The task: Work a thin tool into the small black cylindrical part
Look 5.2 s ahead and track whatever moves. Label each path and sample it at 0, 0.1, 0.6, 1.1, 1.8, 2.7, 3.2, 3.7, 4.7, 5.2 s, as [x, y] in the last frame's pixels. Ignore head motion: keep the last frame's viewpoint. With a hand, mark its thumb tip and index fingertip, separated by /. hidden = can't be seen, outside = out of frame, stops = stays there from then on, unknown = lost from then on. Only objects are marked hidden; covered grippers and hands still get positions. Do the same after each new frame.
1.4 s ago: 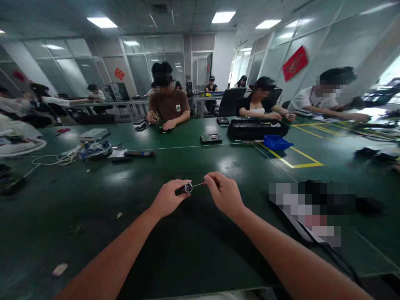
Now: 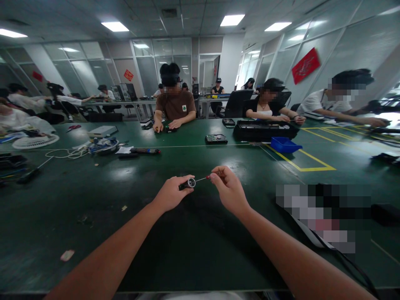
right hand: [212, 174]/[211, 173] [215, 170]/[212, 170] [217, 170]/[214, 172] [210, 173]/[216, 183] [211, 174]/[207, 175] [213, 174]/[208, 170] [214, 174]/[210, 169] [211, 176]/[210, 173] [211, 172]/[214, 179] [214, 174]/[209, 172]

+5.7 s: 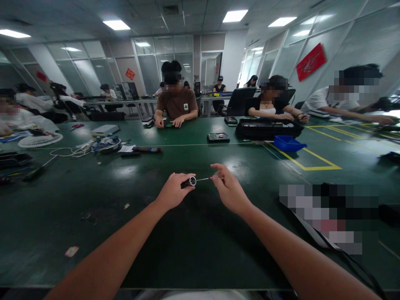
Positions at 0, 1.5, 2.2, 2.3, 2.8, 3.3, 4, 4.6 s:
right hand: [214, 175]/[210, 167] [216, 172]/[213, 175] [212, 172]/[213, 176] [213, 175]/[211, 175] [213, 176]/[210, 171] [215, 172]/[211, 177] [212, 174]/[211, 175] [219, 168]/[216, 172]

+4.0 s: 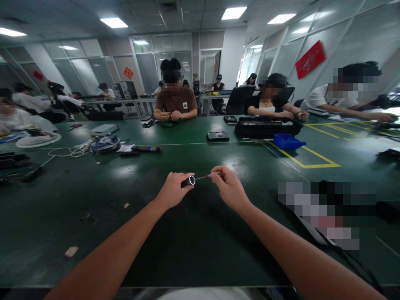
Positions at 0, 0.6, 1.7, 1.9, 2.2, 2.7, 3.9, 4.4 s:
small black cylindrical part with silver rim: [189, 181] [192, 182] [191, 182] [191, 183] [191, 183] [190, 178] [183, 173] [190, 185]
left hand: [193, 186]/[195, 175] [195, 187]/[198, 175] [194, 188]/[197, 177] [194, 189]/[198, 177] [194, 189]/[198, 177] [193, 184]/[196, 172] [187, 176]/[187, 168] [197, 186]/[198, 182]
right hand: [212, 173]/[211, 174] [219, 166]/[216, 171] [214, 171]/[209, 174] [214, 173]/[211, 167] [216, 170]/[211, 171] [222, 165]/[219, 169] [217, 170]/[215, 173] [217, 169]/[215, 172]

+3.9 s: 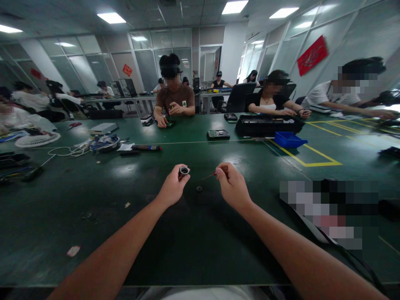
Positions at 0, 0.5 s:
small black cylindrical part with silver rim: [184, 172] [191, 184]
left hand: [188, 175]/[187, 168] [198, 185]/[199, 181]

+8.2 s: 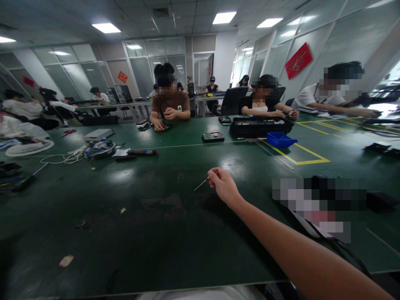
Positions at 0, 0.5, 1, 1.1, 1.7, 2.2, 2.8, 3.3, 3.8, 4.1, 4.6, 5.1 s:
small black cylindrical part with silver rim: hidden hidden hidden [101, 186] [194, 192] [190, 189] [189, 190] [188, 189] stops
right hand: [209, 171]/[208, 176] [209, 171]/[208, 177] [210, 168]/[208, 172] [210, 168]/[209, 172] [213, 172]/[209, 173] [208, 171]/[206, 174] [207, 174]/[201, 171] [209, 176]/[204, 165] [208, 178]/[205, 168] [208, 175]/[204, 171] [210, 174]/[205, 167] [208, 175]/[203, 170]

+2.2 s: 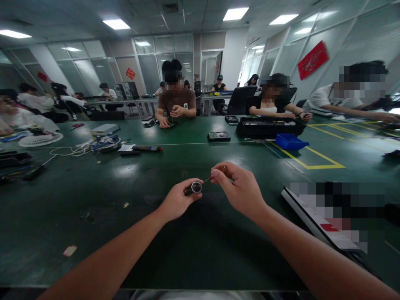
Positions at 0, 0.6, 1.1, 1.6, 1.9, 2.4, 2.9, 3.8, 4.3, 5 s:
left hand: [202, 195]/[204, 183] [201, 194]/[203, 181] [199, 193]/[201, 180] [196, 191]/[198, 177] [197, 193]/[197, 183] [196, 192]/[198, 184] [196, 192]/[198, 185] [195, 190]/[198, 179] stops
right hand: [215, 171]/[212, 173] [213, 174]/[207, 170] [216, 175]/[211, 164] [214, 177]/[211, 167] [215, 174]/[210, 170] [216, 173]/[212, 166] [214, 174]/[208, 169] [218, 166]/[215, 170] [219, 169]/[215, 172] [212, 170]/[214, 176]

